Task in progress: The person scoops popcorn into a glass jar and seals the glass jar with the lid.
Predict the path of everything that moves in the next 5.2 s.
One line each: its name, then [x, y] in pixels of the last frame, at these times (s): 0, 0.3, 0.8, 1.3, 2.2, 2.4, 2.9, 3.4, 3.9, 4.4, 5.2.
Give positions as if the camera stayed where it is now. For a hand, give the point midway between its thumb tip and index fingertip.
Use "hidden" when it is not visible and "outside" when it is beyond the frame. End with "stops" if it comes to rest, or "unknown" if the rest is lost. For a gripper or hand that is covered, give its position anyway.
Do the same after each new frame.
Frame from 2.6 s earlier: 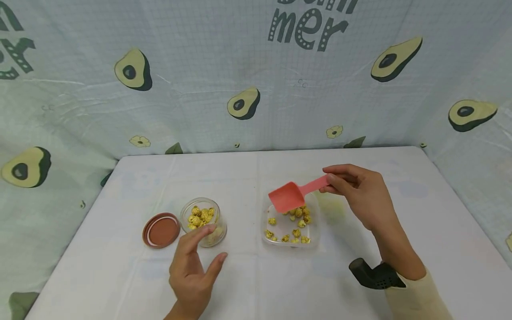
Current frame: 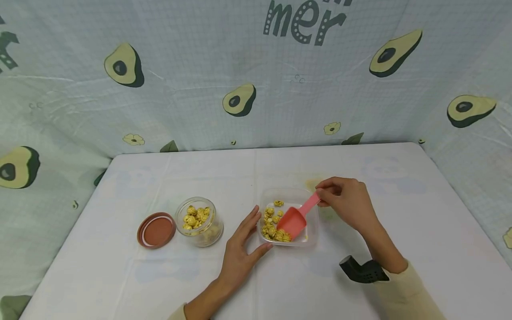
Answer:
right hand: [313, 191] [308, 192] [305, 188] [300, 191] [307, 192] [309, 193] [310, 193] [310, 192] [313, 191] [311, 193] [312, 198]

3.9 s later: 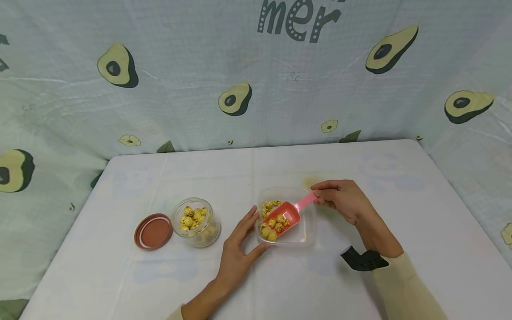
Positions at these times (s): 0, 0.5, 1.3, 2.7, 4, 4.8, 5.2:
pink plastic scoop: [287, 216] [284, 217] [287, 219] [290, 216] [291, 208] [265, 194] [240, 192]
scoopful of yellow popcorn: [274, 228] [272, 228] [274, 229] [276, 226] [279, 215] [252, 201] [229, 198]
right hand: [310, 190] [308, 192] [309, 197] [316, 198] [318, 192] [294, 178] [271, 174]

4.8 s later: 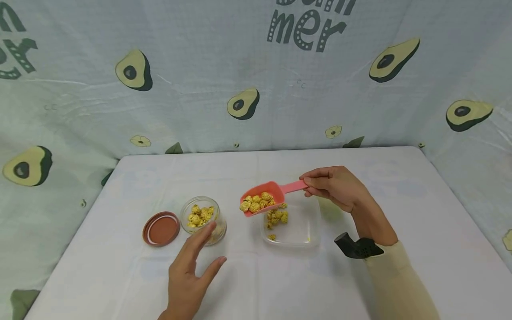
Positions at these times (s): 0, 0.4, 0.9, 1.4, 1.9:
pink plastic scoop: [270, 195] [247, 192] [226, 191] [219, 192] [213, 192]
scoopful of yellow popcorn: [258, 202] [235, 198] [215, 200] [210, 203] [197, 215]
left hand: [216, 241] [183, 221] [191, 222] stops
right hand: [299, 179] [277, 175] [255, 171] [241, 168] [225, 167]

